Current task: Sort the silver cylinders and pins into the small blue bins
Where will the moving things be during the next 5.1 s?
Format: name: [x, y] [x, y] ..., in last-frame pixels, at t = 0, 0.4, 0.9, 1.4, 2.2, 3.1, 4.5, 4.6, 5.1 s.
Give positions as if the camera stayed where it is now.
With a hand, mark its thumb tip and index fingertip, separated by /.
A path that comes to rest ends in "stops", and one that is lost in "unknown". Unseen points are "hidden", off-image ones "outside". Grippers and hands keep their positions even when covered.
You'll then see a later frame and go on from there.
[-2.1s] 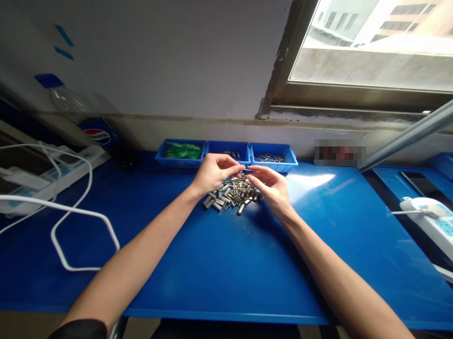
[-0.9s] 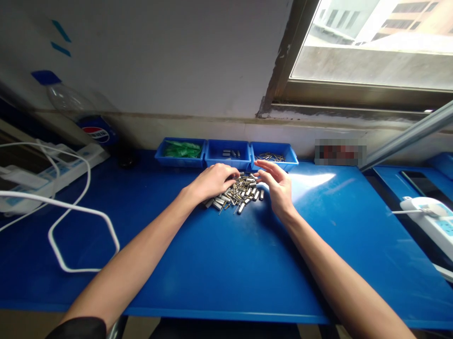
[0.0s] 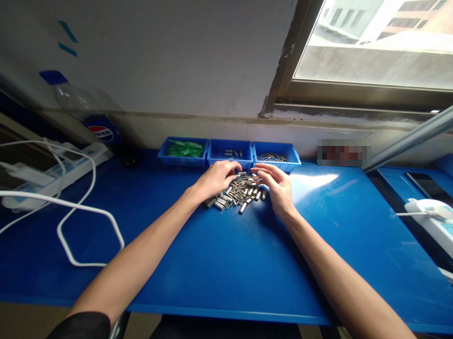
silver cylinder: [236, 174] [246, 172] [233, 152] hidden hidden hidden hidden hidden hidden
thin silver pin: hidden hidden hidden hidden [234, 169] [267, 158] hidden hidden hidden
thin silver pin: hidden hidden hidden hidden hidden hidden [259, 172] [264, 164] hidden
left hand: [236, 176]/[242, 173] [249, 176]/[249, 168] [233, 157]/[233, 150] [221, 178]/[228, 179] [232, 170]/[239, 166] [226, 179]/[233, 182] [245, 173]/[246, 173] [241, 174]/[249, 176] [233, 174]/[242, 176]
right hand: [258, 171]/[256, 166] [249, 177]/[247, 172] [256, 172]/[252, 168] [258, 171]/[255, 169] [256, 173]/[253, 169] [269, 165]/[266, 157] [267, 169]/[263, 168] [275, 165]/[269, 162] [268, 169]/[263, 166]

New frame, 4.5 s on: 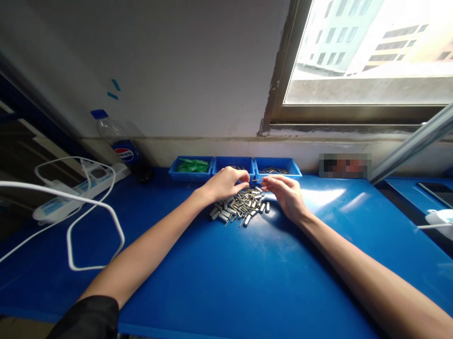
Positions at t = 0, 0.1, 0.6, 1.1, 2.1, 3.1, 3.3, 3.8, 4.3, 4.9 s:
thin silver pin: hidden hidden hidden hidden hidden [252, 190] [254, 191] [268, 172] hidden hidden
left hand: [248, 185]/[249, 185] [245, 186]/[252, 188] [237, 187]/[245, 189] [249, 180]/[253, 176] [238, 192]/[248, 192] [254, 194]/[256, 176] [255, 197]/[258, 178] [241, 192]/[248, 190] [235, 193]/[245, 192] [248, 186]/[255, 182]
right hand: [268, 180]/[264, 180] [275, 176]/[269, 173] [269, 180]/[265, 177] [261, 188]/[256, 184] [261, 187]/[258, 187] [256, 194]/[253, 191] [258, 194]/[254, 190] [270, 175]/[270, 171] [266, 179]/[266, 177] [264, 182]/[263, 179]

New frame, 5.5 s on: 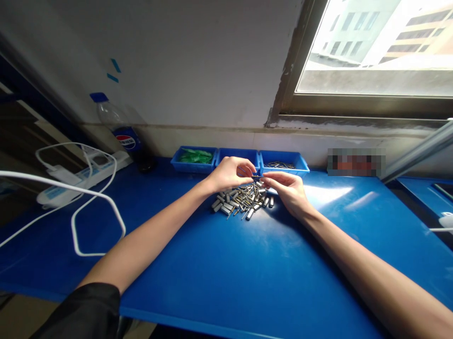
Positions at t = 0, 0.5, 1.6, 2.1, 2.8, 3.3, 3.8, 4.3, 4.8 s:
thin silver pin: hidden hidden hidden [240, 180] [257, 180] hidden hidden hidden hidden
silver cylinder: hidden hidden hidden hidden hidden hidden hidden [255, 180] [247, 160]
left hand: [254, 182]/[255, 176] [240, 188]/[251, 186] [233, 185]/[249, 183] [236, 182]/[248, 182] [256, 183]/[260, 176] [235, 189]/[244, 187] [239, 186]/[250, 181] [259, 176]/[256, 172] [250, 163]/[247, 160]
right hand: [264, 181]/[263, 176] [270, 175]/[272, 164] [269, 176]/[268, 172] [269, 177]/[267, 173] [263, 183]/[260, 181] [274, 176]/[272, 165] [273, 176]/[270, 169] [255, 191]/[257, 183] [260, 182]/[259, 182]

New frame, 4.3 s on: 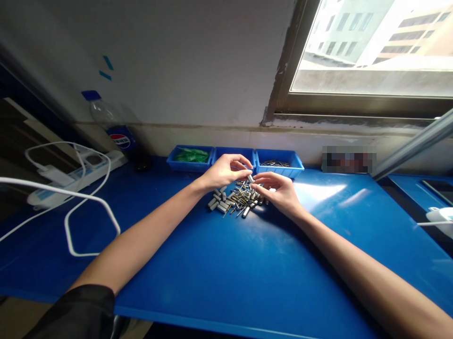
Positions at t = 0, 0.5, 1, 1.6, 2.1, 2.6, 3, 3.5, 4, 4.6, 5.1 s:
silver cylinder: [251, 178] [242, 159] hidden hidden hidden hidden hidden hidden hidden hidden hidden
thin silver pin: hidden hidden hidden hidden [239, 182] [251, 180] [253, 179] hidden hidden hidden hidden
left hand: [254, 174]/[252, 170] [245, 162]/[243, 159] [232, 187]/[240, 186] [227, 186]/[238, 185] [236, 182]/[243, 183] [249, 183]/[253, 178] [249, 185]/[252, 178] [227, 186]/[241, 186] [256, 177]/[251, 173] [247, 184]/[257, 183] [239, 182]/[248, 182]
right hand: [251, 189]/[253, 181] [256, 180]/[255, 180] [256, 179]/[255, 182] [257, 178]/[256, 182] [257, 178]/[256, 184] [255, 184]/[253, 182] [258, 181]/[257, 177] [265, 176]/[265, 162] [258, 183]/[256, 174] [269, 171]/[270, 162] [267, 173]/[266, 167]

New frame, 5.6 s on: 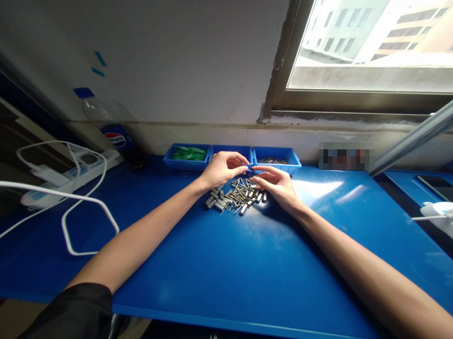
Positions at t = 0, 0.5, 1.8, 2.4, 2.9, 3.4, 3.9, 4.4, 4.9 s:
thin silver pin: [250, 170] [264, 157] hidden hidden hidden hidden hidden hidden hidden
left hand: [250, 170]/[249, 166] [235, 181]/[241, 177] [253, 177]/[248, 175] [253, 179]/[249, 176] [235, 186]/[238, 186] [236, 181]/[236, 182] [251, 180]/[250, 174] [247, 178]/[247, 173] [231, 183]/[237, 181]
right hand: [254, 179]/[251, 169] [265, 171]/[263, 160] [258, 179]/[254, 171] [258, 178]/[256, 172] [266, 173]/[263, 160] [266, 173]/[262, 163] [257, 180]/[253, 173] [259, 177]/[256, 172] [263, 172]/[260, 162]

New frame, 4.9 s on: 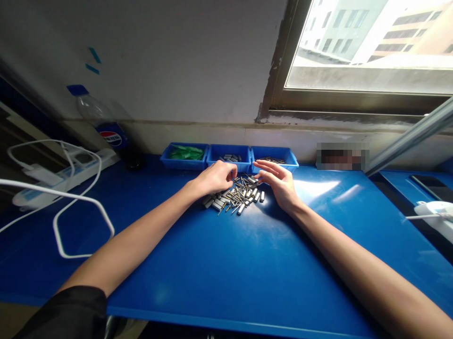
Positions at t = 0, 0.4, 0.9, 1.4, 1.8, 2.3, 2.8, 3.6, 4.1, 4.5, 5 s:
thin silver pin: hidden hidden [243, 169] [246, 175] [249, 177] hidden hidden hidden hidden hidden hidden
thin silver pin: hidden hidden hidden hidden hidden hidden [240, 175] [262, 170] hidden hidden hidden
left hand: [229, 182]/[235, 181] [228, 182]/[237, 179] [240, 172]/[243, 166] [242, 175]/[247, 171] [246, 177]/[250, 172] [232, 183]/[239, 182] [239, 176]/[245, 175] [244, 179]/[248, 170] [235, 184]/[242, 187] [235, 180]/[240, 183] [245, 176]/[248, 171]
right hand: [260, 172]/[258, 162] [260, 172]/[257, 165] [257, 174]/[254, 166] [252, 179]/[250, 176] [253, 179]/[251, 175] [261, 171]/[262, 159] [259, 174]/[258, 168] [264, 169]/[260, 167] [269, 168]/[263, 163] [268, 169]/[263, 164] [252, 179]/[249, 173]

